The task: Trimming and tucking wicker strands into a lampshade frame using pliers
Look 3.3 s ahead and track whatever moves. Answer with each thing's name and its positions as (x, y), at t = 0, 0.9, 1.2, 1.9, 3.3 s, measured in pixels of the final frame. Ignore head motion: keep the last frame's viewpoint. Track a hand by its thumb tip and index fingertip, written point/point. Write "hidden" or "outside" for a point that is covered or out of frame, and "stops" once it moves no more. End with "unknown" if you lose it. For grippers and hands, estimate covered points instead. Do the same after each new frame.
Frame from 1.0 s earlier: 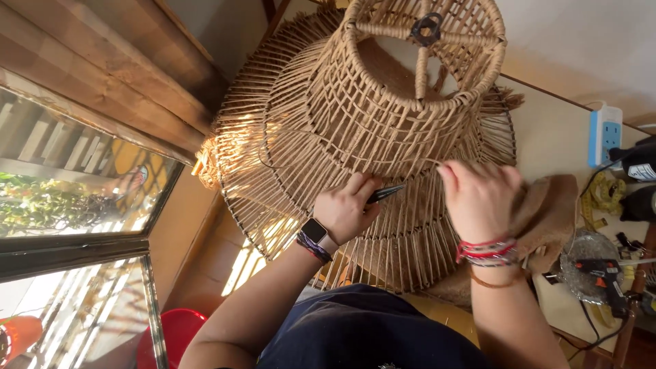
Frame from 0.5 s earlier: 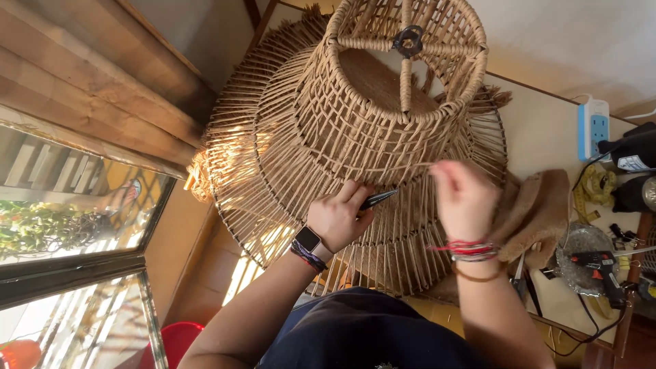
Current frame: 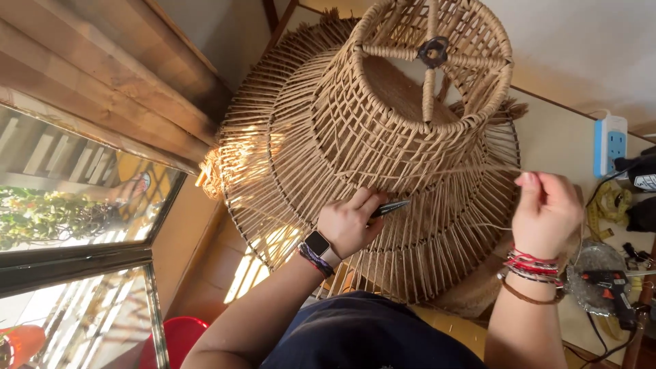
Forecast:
black and yellow pliers: (385, 209) (332, 200) (338, 189) (327, 198) (377, 218)
thin wicker strand: (482, 169) (405, 183) (407, 182) (411, 187) (431, 167)
left hand: (384, 216)/(384, 197) (340, 173)/(350, 166) (360, 157)/(354, 165) (329, 176)/(340, 144) (375, 198)/(374, 164)
right hand: (532, 170)/(520, 178) (440, 170)/(433, 182) (431, 178)/(435, 192) (432, 174)/(464, 192) (438, 166)/(463, 188)

